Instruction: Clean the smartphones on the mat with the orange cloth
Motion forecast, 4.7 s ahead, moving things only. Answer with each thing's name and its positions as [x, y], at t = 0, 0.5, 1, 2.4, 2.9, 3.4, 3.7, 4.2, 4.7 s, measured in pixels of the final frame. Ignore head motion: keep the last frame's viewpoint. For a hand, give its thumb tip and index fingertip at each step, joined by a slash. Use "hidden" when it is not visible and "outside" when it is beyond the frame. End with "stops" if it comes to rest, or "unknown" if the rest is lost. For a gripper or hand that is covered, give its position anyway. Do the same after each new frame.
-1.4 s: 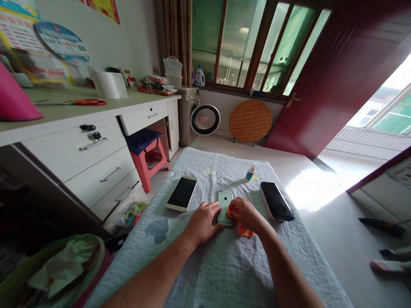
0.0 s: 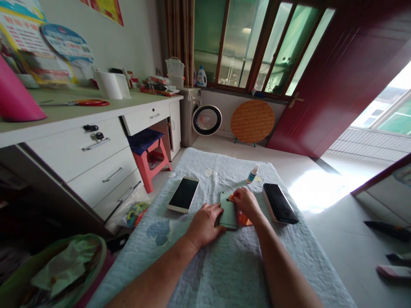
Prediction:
orange cloth: [243, 218] [220, 195] [239, 215] [240, 219] [240, 218] [240, 221] [239, 218] [242, 225] [240, 225]
left hand: [225, 228]/[228, 213] [225, 229]/[228, 212] [226, 229]/[227, 214] [227, 229]/[225, 214] [226, 228]/[224, 216] [224, 228]/[224, 217] [225, 228]/[220, 221] [224, 226]/[222, 205] [223, 229]/[220, 200]
right hand: [235, 197]/[234, 199] [222, 192]/[220, 197] [234, 193]/[232, 197] [227, 205]/[226, 205] [232, 192]/[230, 195] [223, 214]/[220, 214] [230, 194]/[228, 197] [225, 220]/[224, 221] [223, 211]/[222, 212]

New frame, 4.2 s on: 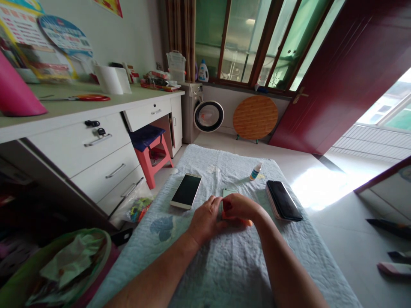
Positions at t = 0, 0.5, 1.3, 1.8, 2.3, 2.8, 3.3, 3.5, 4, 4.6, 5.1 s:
orange cloth: [245, 222] [243, 222] [238, 216] [239, 214] [224, 190] [238, 210] [221, 188] [227, 188] [229, 189] [227, 188] [238, 205]
left hand: [227, 223]/[225, 202] [226, 226]/[223, 197] [228, 226]/[226, 204] [229, 226]/[230, 209] [229, 225]/[230, 209] [229, 225]/[229, 209] [229, 224]/[231, 207] [230, 225]/[230, 210] stops
right hand: [228, 216]/[227, 217] [226, 207]/[225, 208] [226, 193]/[224, 195] [226, 194]/[223, 196] [224, 190]/[221, 195] [233, 189]/[230, 194] [223, 190]/[219, 194] [228, 190]/[224, 193] [231, 189]/[228, 194] [230, 189]/[226, 192] [238, 191]/[234, 194]

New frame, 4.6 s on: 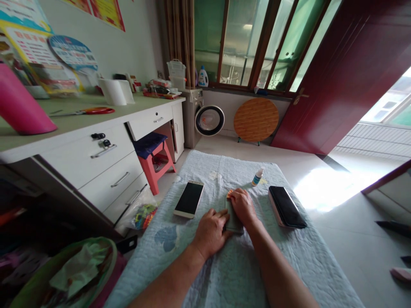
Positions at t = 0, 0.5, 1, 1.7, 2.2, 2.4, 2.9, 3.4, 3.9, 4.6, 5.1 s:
orange cloth: [229, 195] [241, 212] [224, 194] [245, 225] [228, 196] [225, 200] [249, 223] [246, 223] [248, 220] [254, 229] [247, 221]
right hand: [232, 196]/[228, 199] [240, 198]/[236, 201] [226, 196]/[222, 199] [236, 211]/[230, 213] [231, 197]/[226, 201] [230, 201]/[224, 206] [241, 208]/[234, 209] [235, 207]/[230, 210] [240, 200]/[235, 200] [241, 213]/[236, 214] [238, 201]/[233, 203]

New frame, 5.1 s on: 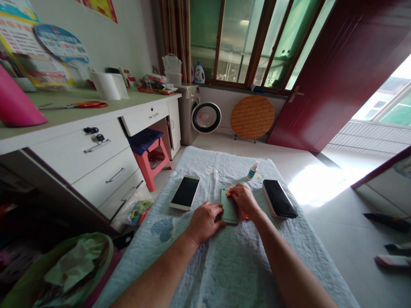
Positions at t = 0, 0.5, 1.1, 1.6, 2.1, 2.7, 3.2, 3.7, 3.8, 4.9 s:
orange cloth: [242, 213] [244, 213] [219, 191] [240, 208] [221, 205] [229, 194] [223, 215] [234, 219] [231, 219] [243, 219]
left hand: [226, 224]/[226, 216] [227, 224]/[225, 217] [229, 223]/[227, 216] [226, 224]/[225, 217] [227, 222]/[223, 199] [224, 223]/[224, 203] [226, 222]/[225, 205] [221, 223]/[226, 209] stops
right hand: [233, 194]/[228, 196] [235, 192]/[230, 194] [222, 189]/[218, 193] [234, 189]/[230, 192] [225, 204]/[221, 208] [230, 196]/[227, 198] [227, 216]/[223, 219] [238, 217]/[234, 221] [234, 218]/[230, 222] [236, 199]/[231, 200]

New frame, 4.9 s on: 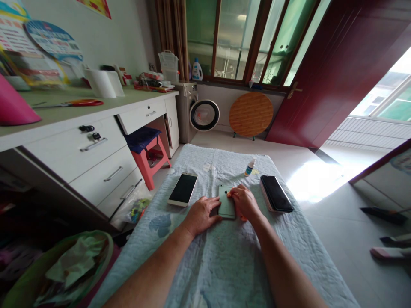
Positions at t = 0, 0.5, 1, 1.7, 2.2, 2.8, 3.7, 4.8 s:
orange cloth: [240, 214] [245, 219] [244, 218] [243, 212] [246, 216] [249, 222] [229, 195] [237, 198]
right hand: [234, 194]/[229, 196] [237, 207]/[233, 208] [237, 205]/[234, 208] [237, 192]/[233, 192] [239, 202]/[236, 203] [239, 214]/[239, 217] [234, 197]/[229, 200] [226, 186]/[225, 186]

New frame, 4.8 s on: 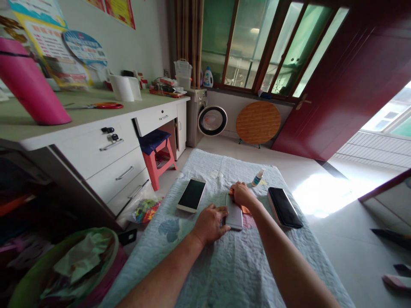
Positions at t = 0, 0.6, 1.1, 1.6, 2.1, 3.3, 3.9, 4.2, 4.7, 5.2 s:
orange cloth: [244, 208] [245, 208] [244, 208] [241, 208] [226, 193] [223, 202] [223, 192] [223, 202] [246, 212] [245, 229]
left hand: [229, 229]/[231, 214] [230, 229]/[231, 215] [230, 229]/[230, 214] [231, 229]/[232, 214] [235, 230]/[232, 215] [231, 229]/[229, 216] [232, 229]/[229, 216] [231, 229]/[229, 215] [226, 224]/[225, 197] [226, 228]/[234, 213]
right hand: [233, 195]/[232, 194] [235, 194]/[234, 195] [234, 193]/[232, 195] [239, 196]/[235, 199] [228, 191]/[225, 194] [224, 203]/[224, 205] [224, 192]/[224, 195] [224, 201]/[225, 204] [223, 221]/[223, 225] [247, 225]/[244, 231]

